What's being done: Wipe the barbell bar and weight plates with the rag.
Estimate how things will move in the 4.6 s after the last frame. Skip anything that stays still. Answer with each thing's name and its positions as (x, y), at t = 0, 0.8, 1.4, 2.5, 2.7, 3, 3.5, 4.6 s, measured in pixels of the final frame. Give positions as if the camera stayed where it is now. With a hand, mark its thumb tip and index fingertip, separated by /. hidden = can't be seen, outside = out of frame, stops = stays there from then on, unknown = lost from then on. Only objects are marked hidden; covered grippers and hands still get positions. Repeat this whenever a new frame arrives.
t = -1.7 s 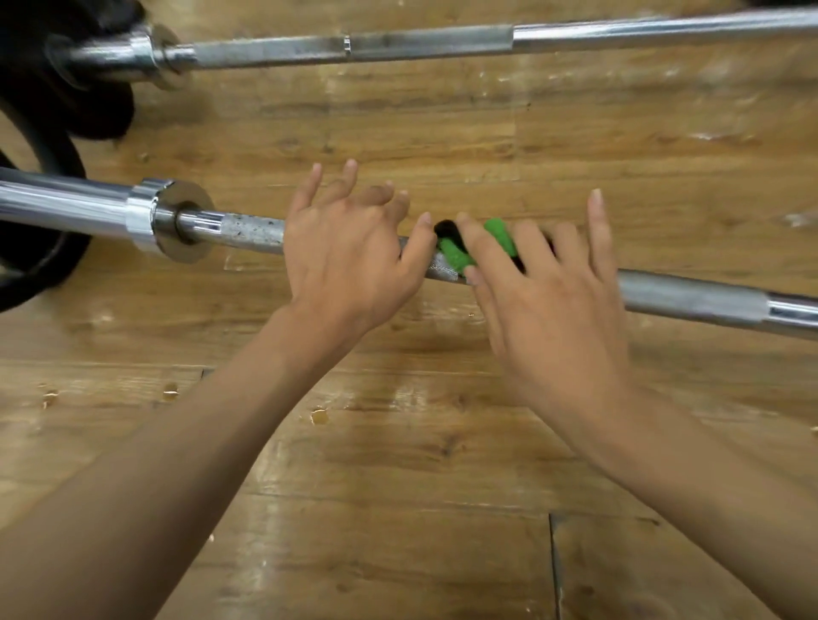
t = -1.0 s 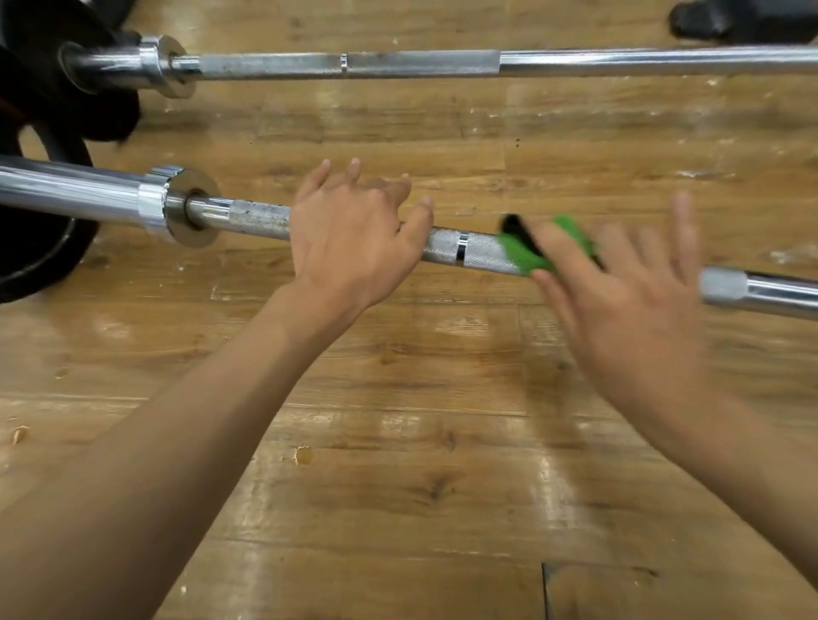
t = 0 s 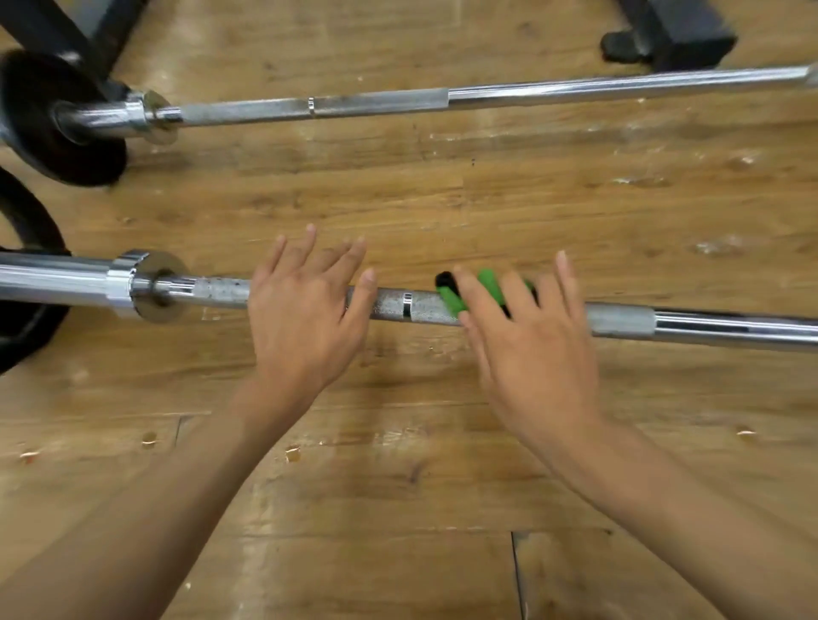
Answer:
green and black rag: (481, 291) (411, 518) outside (577, 503) (492, 447) (705, 458) (632, 389) (606, 353)
barbell with large black plates: (415, 307) (346, 542) outside (460, 497) (430, 463) (599, 455) (581, 405) (536, 359)
left hand: (362, 265)/(354, 244) (339, 539)/(319, 438) outside/(306, 600) (387, 529)/(349, 416) (413, 508)/(401, 389) (534, 490)/(550, 369) (608, 431)/(596, 322) (530, 342)/(509, 268)
right hand: (478, 304)/(480, 268) (419, 553)/(405, 482) outside (574, 530)/(578, 471) (490, 473)/(493, 414) (711, 483)/(699, 411) (648, 411)/(628, 348) (607, 374)/(603, 318)

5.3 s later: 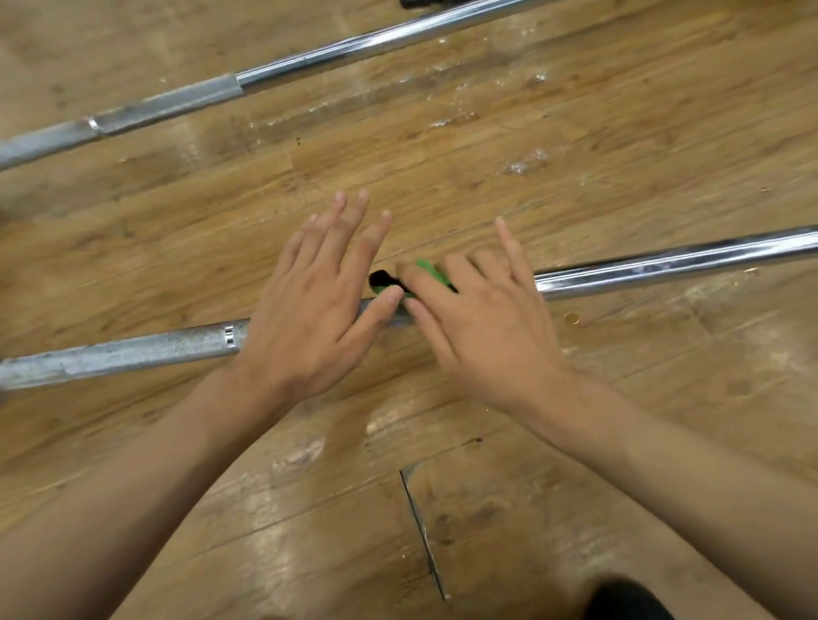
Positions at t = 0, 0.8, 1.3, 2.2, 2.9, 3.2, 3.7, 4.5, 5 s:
green and black rag: (417, 279) (622, 269) (617, 318) (400, 353) (519, 325) (571, 289) (555, 253) (623, 189) (599, 186)
barbell with large black plates: (550, 284) (550, 305) (551, 346) (565, 349) (691, 321) (733, 293) (708, 252) (575, 213) (555, 212)
left hand: (399, 281)/(379, 208) (383, 418)/(422, 301) (380, 467)/(429, 353) (331, 441)/(368, 353) (408, 423)/(447, 331) (406, 397)/(442, 305) (413, 375)/(437, 268) (411, 312)/(427, 207) (420, 307)/(429, 205)
right hand: (423, 289)/(419, 260) (644, 277)/(637, 246) (616, 323)/(637, 268) (398, 367)/(391, 323) (531, 329)/(527, 293) (584, 288)/(572, 273) (568, 253)/(562, 242) (635, 193)/(639, 175) (609, 193)/(609, 170)

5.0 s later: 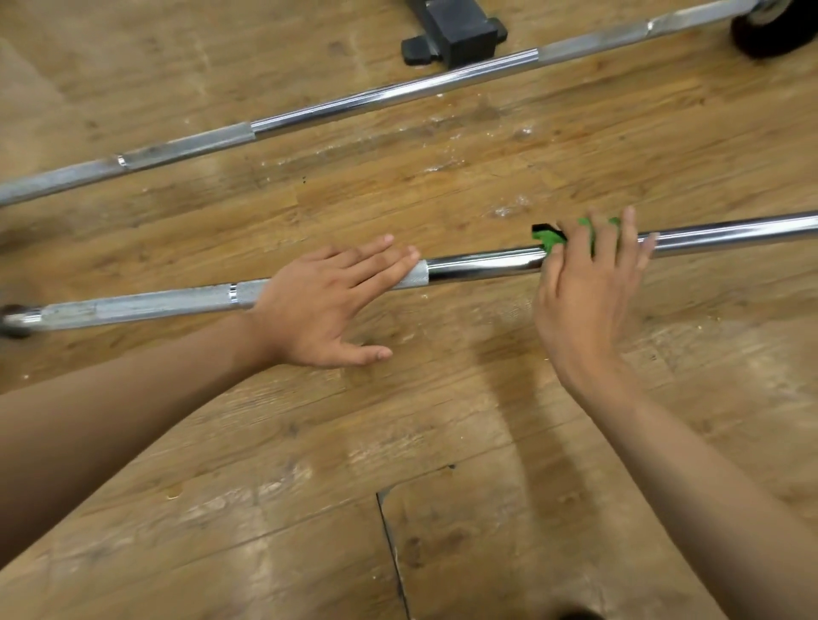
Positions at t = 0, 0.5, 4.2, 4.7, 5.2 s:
green and black rag: (562, 238) (497, 276) (524, 406) (459, 339) (450, 275)
barbell with large black plates: (518, 261) (606, 279) (659, 421) (613, 334) (620, 264)
left hand: (396, 340)/(409, 249) (397, 385)/(411, 283) (412, 512)/(452, 418) (449, 419)/(422, 308) (462, 355)/(397, 263)
right hand: (569, 245)/(572, 224) (500, 282)/(506, 250) (550, 416)/(542, 372) (453, 352)/(442, 312) (448, 295)/(437, 251)

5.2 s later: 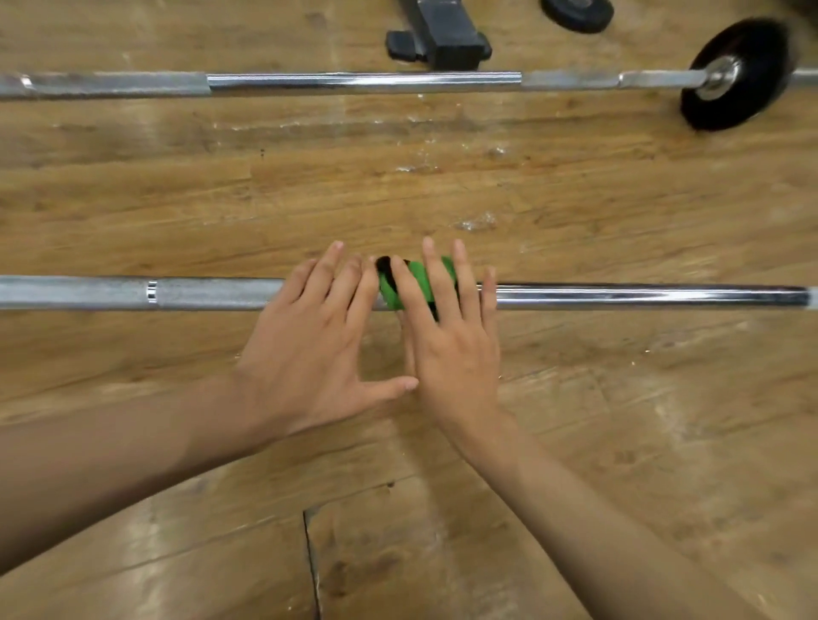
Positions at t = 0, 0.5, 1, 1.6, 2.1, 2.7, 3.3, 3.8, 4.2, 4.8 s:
green and black rag: (417, 283) (478, 245) (509, 245) (558, 249) (600, 254) (623, 270) (653, 282) (663, 288) (646, 286) (659, 270)
barbell with large black plates: (588, 297) (561, 251) (566, 234) (523, 254) (558, 262) (592, 273) (617, 289) (626, 300) (610, 297) (617, 285)
left hand: (421, 370)/(360, 261) (411, 317)/(365, 228) (394, 310)/(359, 230) (417, 315)/(368, 231) (492, 324)/(488, 232) (536, 336)/(575, 253) (516, 356)/(558, 267) (515, 366)/(549, 278) (513, 354)/(548, 274) (516, 336)/(548, 262)
right hand: (411, 304)/(406, 254) (474, 263)/(483, 223) (500, 252)/(517, 215) (569, 264)/(565, 225) (612, 258)/(608, 234) (637, 275)/(632, 244) (665, 293)/(653, 256) (682, 294)/(666, 271) (666, 286)/(652, 262) (681, 266)/(664, 266)

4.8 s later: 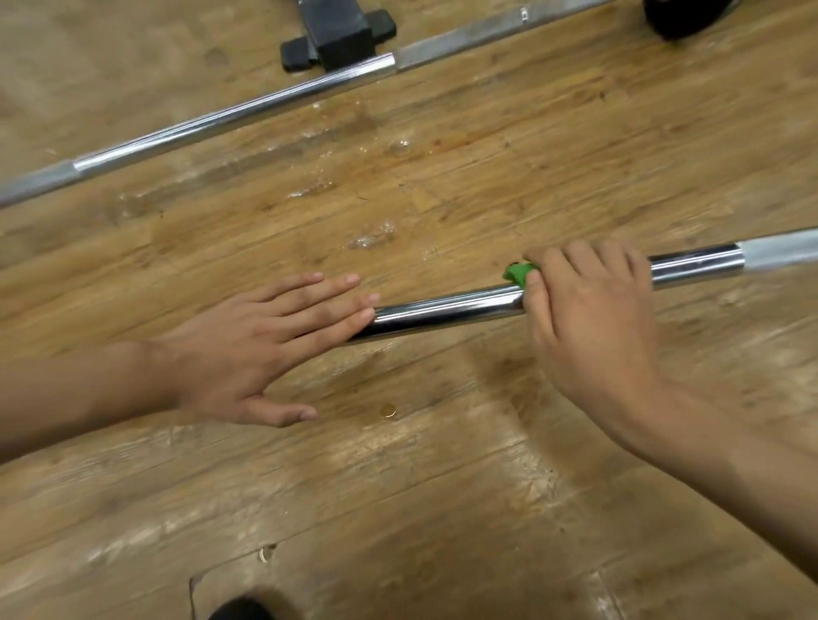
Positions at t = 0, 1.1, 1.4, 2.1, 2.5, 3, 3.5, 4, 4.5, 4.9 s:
green and black rag: (524, 274) (528, 253) (603, 250) (469, 236) (522, 222) (538, 208) (536, 184) (498, 185) (551, 190) (560, 233)
barbell with large black plates: (460, 307) (467, 287) (472, 278) (434, 261) (456, 252) (458, 245) (451, 223) (444, 216) (449, 230) (456, 272)
left hand: (329, 393)/(365, 297) (384, 383)/(406, 278) (382, 378)/(405, 268) (388, 355)/(402, 245) (389, 345)/(405, 238) (386, 336)/(401, 231) (385, 304)/(399, 205) (388, 295)/(395, 198) (390, 326)/(400, 218) (398, 384)/(406, 268)
right hand: (538, 269)/(540, 263) (540, 255)/(538, 243) (628, 224)/(618, 223) (476, 246)/(473, 230) (537, 223)/(530, 212) (551, 211)/(549, 189) (540, 193)/(542, 165) (505, 190)/(511, 164) (553, 190)/(554, 187) (571, 234)/(564, 229)

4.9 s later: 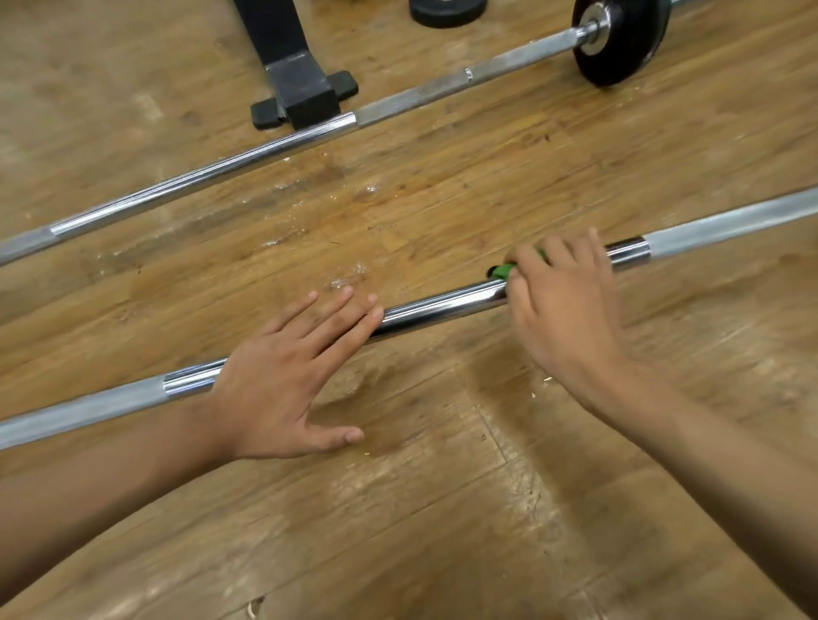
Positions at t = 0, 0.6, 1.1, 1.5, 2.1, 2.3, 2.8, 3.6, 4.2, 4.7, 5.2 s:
green and black rag: (511, 268) (452, 395) (456, 495) (490, 559) (502, 607) (683, 544) (627, 455) (482, 347) (538, 250) (512, 242) (498, 242)
barbell with large black plates: (419, 312) (411, 419) (419, 528) (469, 604) outside (498, 616) (466, 534) (418, 374) (395, 299) (381, 286) (383, 288)
left hand: (372, 422)/(373, 310) (353, 509)/(399, 405) outside/(426, 509) outside/(447, 600) outside outside outside/(430, 539) (384, 461)/(388, 351) (383, 372)/(363, 274) (373, 356)/(362, 259) (379, 356)/(365, 264)
right hand: (519, 270)/(515, 264) (477, 399)/(453, 363) (472, 515)/(453, 462) (512, 587)/(497, 530) outside/(521, 562) (705, 556)/(692, 500) (650, 468)/(645, 428) (491, 356)/(479, 312) (539, 268)/(535, 222) (508, 252)/(515, 222) (492, 250)/(500, 226)

